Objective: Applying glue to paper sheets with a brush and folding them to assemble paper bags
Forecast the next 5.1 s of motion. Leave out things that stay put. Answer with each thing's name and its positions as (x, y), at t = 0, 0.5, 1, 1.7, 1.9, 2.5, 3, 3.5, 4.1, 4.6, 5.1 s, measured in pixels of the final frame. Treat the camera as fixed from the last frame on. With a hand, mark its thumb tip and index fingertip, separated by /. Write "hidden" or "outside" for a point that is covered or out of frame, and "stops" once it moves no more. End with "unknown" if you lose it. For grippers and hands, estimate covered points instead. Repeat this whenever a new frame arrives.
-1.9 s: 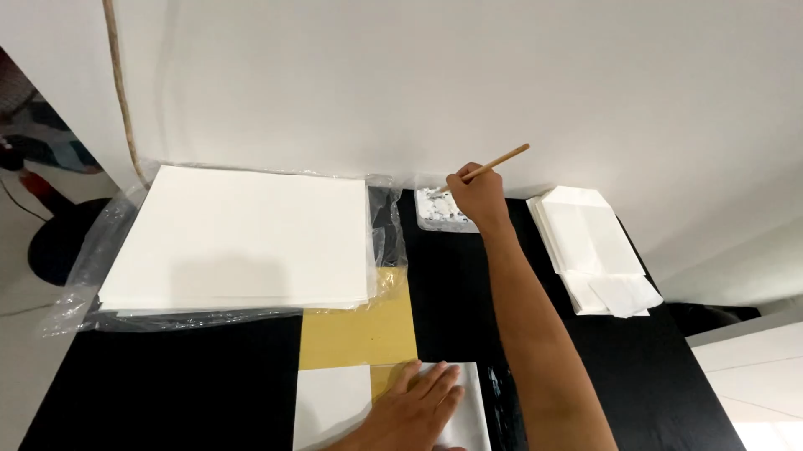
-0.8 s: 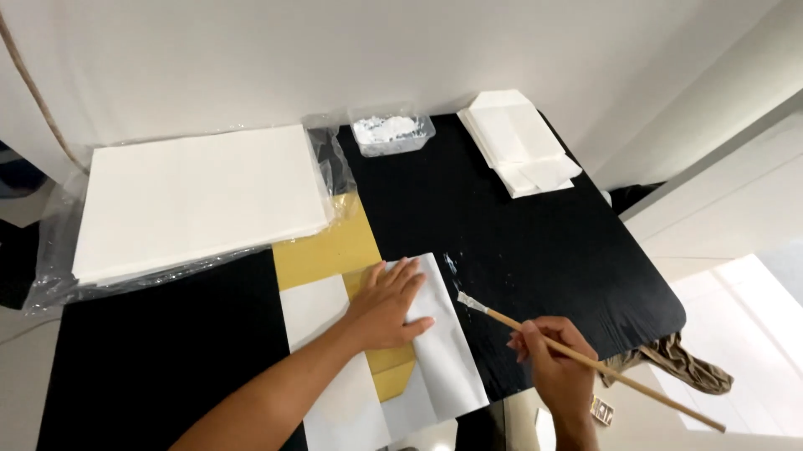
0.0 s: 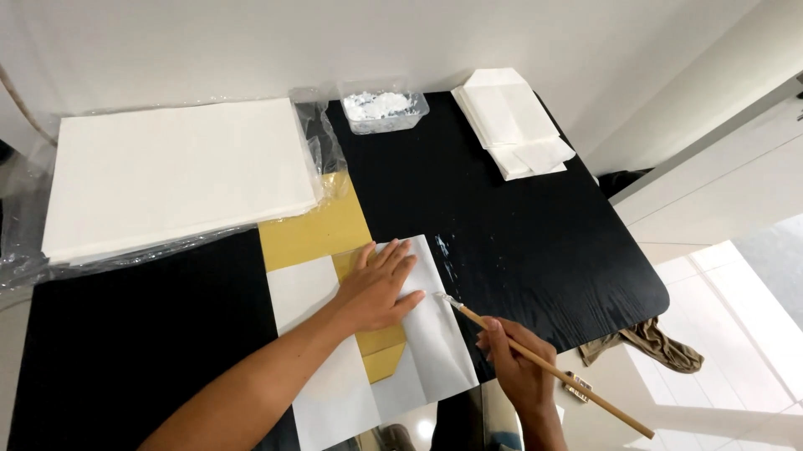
long wooden glue brush: (541, 363) (555, 373) (510, 309) (558, 377) (544, 367) (509, 321) (560, 344) (493, 291) (490, 274) (522, 283) (485, 232)
right hand: (491, 321)/(483, 321) (498, 333)/(491, 335) (463, 276)/(460, 277) (495, 344)/(493, 357) (493, 331)/(491, 312) (465, 298)/(459, 293) (496, 331)/(488, 334) (452, 276)/(447, 268) (446, 258)/(444, 252) (466, 263)/(465, 259) (467, 278)/(473, 281)

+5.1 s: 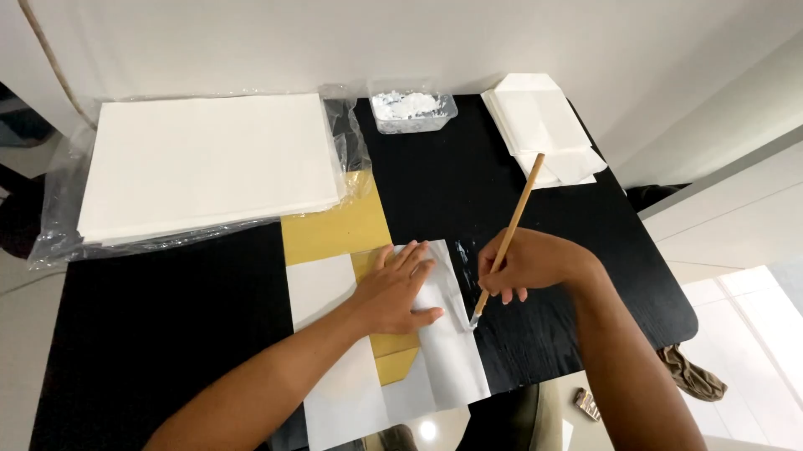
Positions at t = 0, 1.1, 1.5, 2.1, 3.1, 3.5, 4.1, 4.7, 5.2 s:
long wooden glue brush: (506, 243) (494, 223) (495, 209) (501, 193) (509, 207) (512, 298) (557, 370) (566, 399) (605, 431)
left hand: (439, 313)/(431, 266) (444, 322)/(427, 262) (445, 323)/(427, 262) (444, 323)/(425, 260) (444, 324)/(425, 262) (445, 313)/(426, 262) (441, 298)/(426, 259) stops
right hand: (484, 289)/(490, 293) (470, 262)/(474, 268) (464, 246)/(472, 253) (461, 221)/(467, 228) (466, 220)/(470, 223) (467, 285)/(467, 282) (504, 362)/(502, 374) (505, 357)/(502, 376) (530, 397)/(544, 436)

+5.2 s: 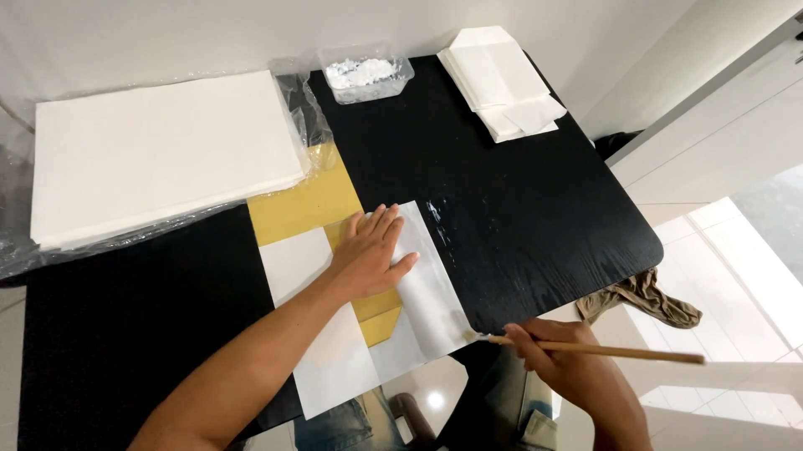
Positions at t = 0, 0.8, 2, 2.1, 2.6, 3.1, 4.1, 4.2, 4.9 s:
long wooden glue brush: (581, 348) (550, 397) (568, 380) (577, 385) (592, 381) (565, 367) (527, 302) (519, 269) (496, 179)
left hand: (415, 253)/(401, 219) (414, 252)/(401, 219) (413, 260)/(400, 217) (414, 258)/(400, 217) (414, 259)/(401, 219) (412, 265)/(400, 218) stops
right hand: (510, 330)/(527, 364) (506, 371)/(494, 357) (508, 331)/(497, 348) (512, 336)/(504, 362) (544, 333)/(530, 340) (500, 322)/(502, 349) (470, 268)/(466, 266) (465, 242)/(458, 242) (442, 180)/(451, 196)

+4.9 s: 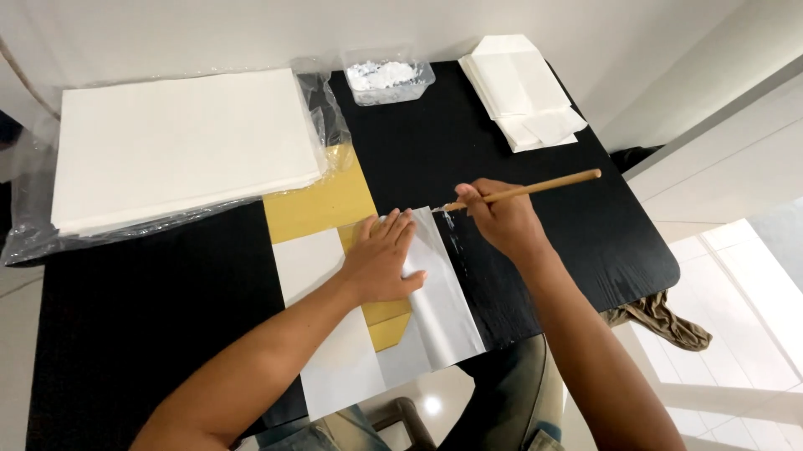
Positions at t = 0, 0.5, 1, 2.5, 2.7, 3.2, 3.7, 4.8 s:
long wooden glue brush: (513, 192) (498, 187) (524, 236) (514, 258) (524, 277) (557, 354) (630, 299) (455, 84)
left hand: (422, 278)/(411, 228) (424, 277)/(412, 228) (422, 277)/(411, 229) (422, 277)/(410, 228) (421, 279)/(410, 228) (424, 272)/(411, 222) (427, 253)/(403, 208) (392, 222)/(391, 193)
right hand: (459, 190)/(466, 206) (446, 189)/(459, 216) (469, 242)/(477, 265) (458, 237)/(458, 244) (467, 259)/(470, 266) (492, 340)/(497, 348) (563, 292)/(554, 304) (423, 103)/(438, 118)

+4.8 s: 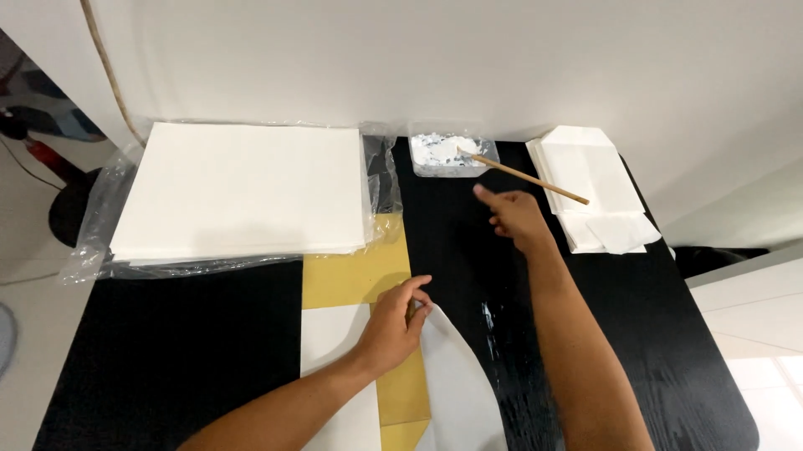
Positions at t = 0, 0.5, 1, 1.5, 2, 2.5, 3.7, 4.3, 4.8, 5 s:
folded white paper sheet: (397, 388) (391, 401) (396, 399) (392, 399) (394, 405) (395, 406) (365, 416) (367, 411) stops
left hand: (426, 310)/(431, 280) (423, 302)/(423, 271) (423, 303)/(422, 270) (422, 302)/(419, 274) (363, 361)/(362, 312) outside/(347, 340) outside/(378, 444) outside/(377, 427) outside/(373, 428) outside/(377, 436)

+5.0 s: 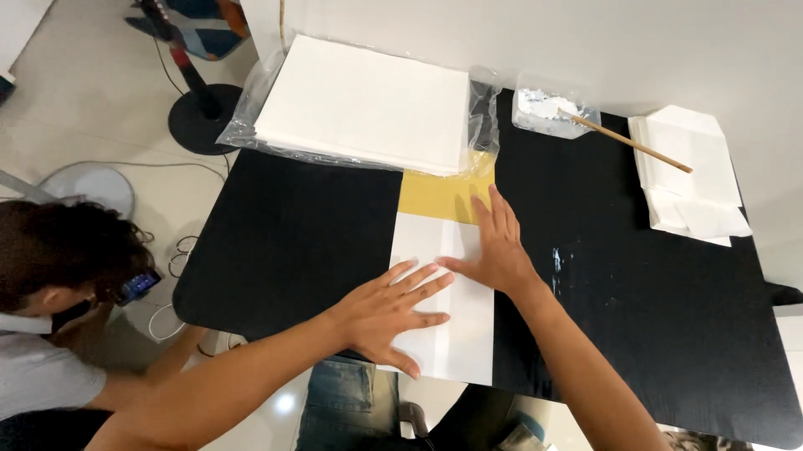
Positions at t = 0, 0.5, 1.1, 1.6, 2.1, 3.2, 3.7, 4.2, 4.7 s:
left hand: (418, 382)/(448, 317) (405, 429)/(444, 362) (425, 407)/(435, 342) (427, 406)/(427, 356) (417, 384)/(407, 328) (415, 375)/(427, 321) (398, 335)/(422, 306) (420, 316)/(431, 297) (423, 306)/(430, 284)
right hand: (440, 263)/(474, 199) (440, 225)/(479, 170) (433, 361)/(436, 314) (443, 401)/(451, 361) (458, 377)/(477, 339) (465, 365)/(475, 330) (455, 342)/(458, 311) (452, 318)/(455, 303) (460, 316)/(473, 295)

